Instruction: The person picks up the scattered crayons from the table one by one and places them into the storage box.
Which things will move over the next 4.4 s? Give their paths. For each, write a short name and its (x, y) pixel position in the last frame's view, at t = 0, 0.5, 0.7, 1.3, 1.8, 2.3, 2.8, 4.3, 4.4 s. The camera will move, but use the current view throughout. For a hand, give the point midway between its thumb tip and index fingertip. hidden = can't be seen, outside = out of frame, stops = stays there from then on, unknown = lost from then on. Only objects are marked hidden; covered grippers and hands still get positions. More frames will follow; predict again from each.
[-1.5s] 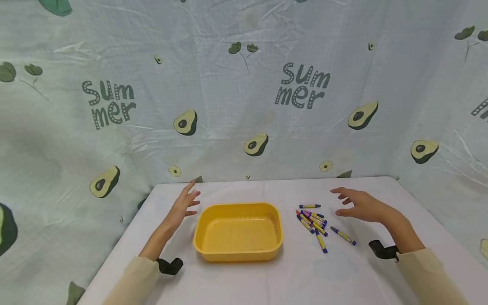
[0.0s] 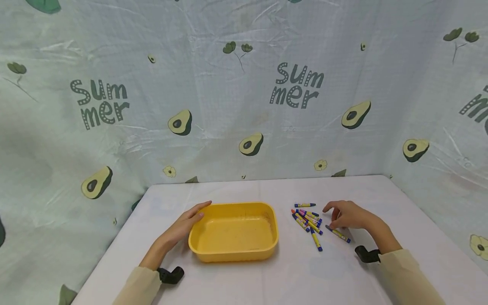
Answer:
yellow-wrapped crayon with gray-blue tip: (339, 234) (337, 232) (337, 232) (336, 227) (334, 225) (328, 223) (316, 224) (227, 220) (226, 223)
right hand: (323, 221) (324, 227) (324, 228) (325, 225) (323, 222) (317, 219) (305, 220) (217, 219) (217, 223)

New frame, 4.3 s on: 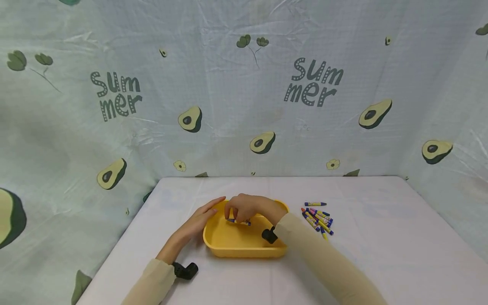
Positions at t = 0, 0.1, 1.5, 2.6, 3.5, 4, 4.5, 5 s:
right hand: (229, 221) (229, 225) (275, 209) (318, 217) (318, 225) (320, 230) stops

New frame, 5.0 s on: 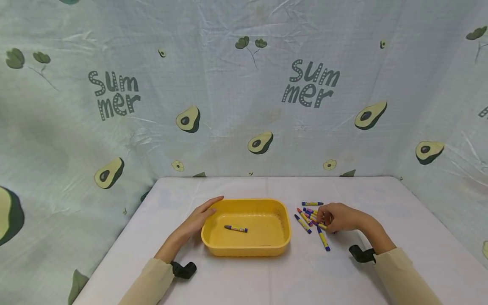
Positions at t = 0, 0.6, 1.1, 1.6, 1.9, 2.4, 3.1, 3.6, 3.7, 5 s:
yellow-wrapped crayon with pink tip: (320, 224) (318, 225) (317, 226) (317, 224) (314, 220) (287, 202) (238, 211) (234, 223) (235, 227) (233, 230)
right hand: (320, 228) (315, 227) (313, 226) (312, 224) (308, 220) (282, 203) (233, 212) (229, 223) (229, 226) (228, 228)

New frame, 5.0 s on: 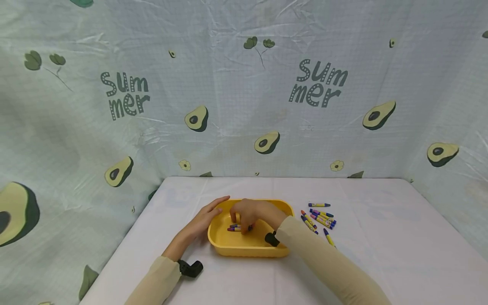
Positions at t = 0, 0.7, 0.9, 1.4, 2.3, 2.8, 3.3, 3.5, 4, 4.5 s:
right hand: (234, 228) (241, 216) (253, 212) (296, 217) (307, 226) (310, 226) (314, 229) stops

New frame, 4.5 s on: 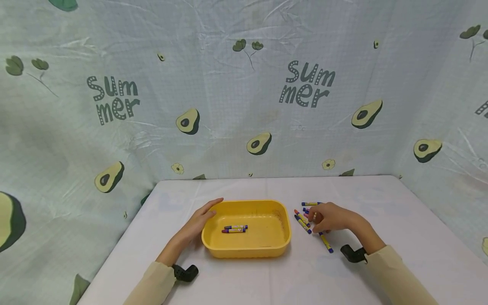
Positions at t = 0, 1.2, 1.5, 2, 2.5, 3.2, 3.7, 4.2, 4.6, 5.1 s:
yellow-wrapped crayon with dark blue tip: (326, 242) (327, 242) (328, 239) (325, 229) (311, 226) (272, 206) (259, 210) (253, 214) (250, 218) (251, 224)
right hand: (307, 229) (313, 235) (315, 233) (312, 225) (299, 222) (261, 205) (249, 209) (243, 213) (240, 218) (240, 224)

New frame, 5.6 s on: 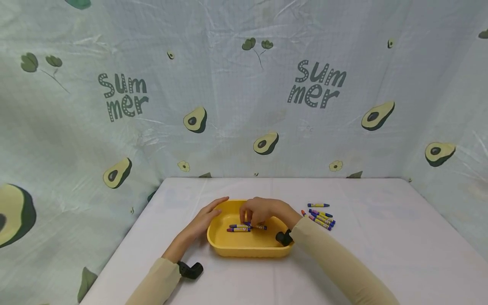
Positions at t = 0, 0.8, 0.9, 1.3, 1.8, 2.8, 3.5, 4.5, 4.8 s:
right hand: (244, 225) (246, 224) (246, 224) (249, 225) (256, 216) (305, 223) stops

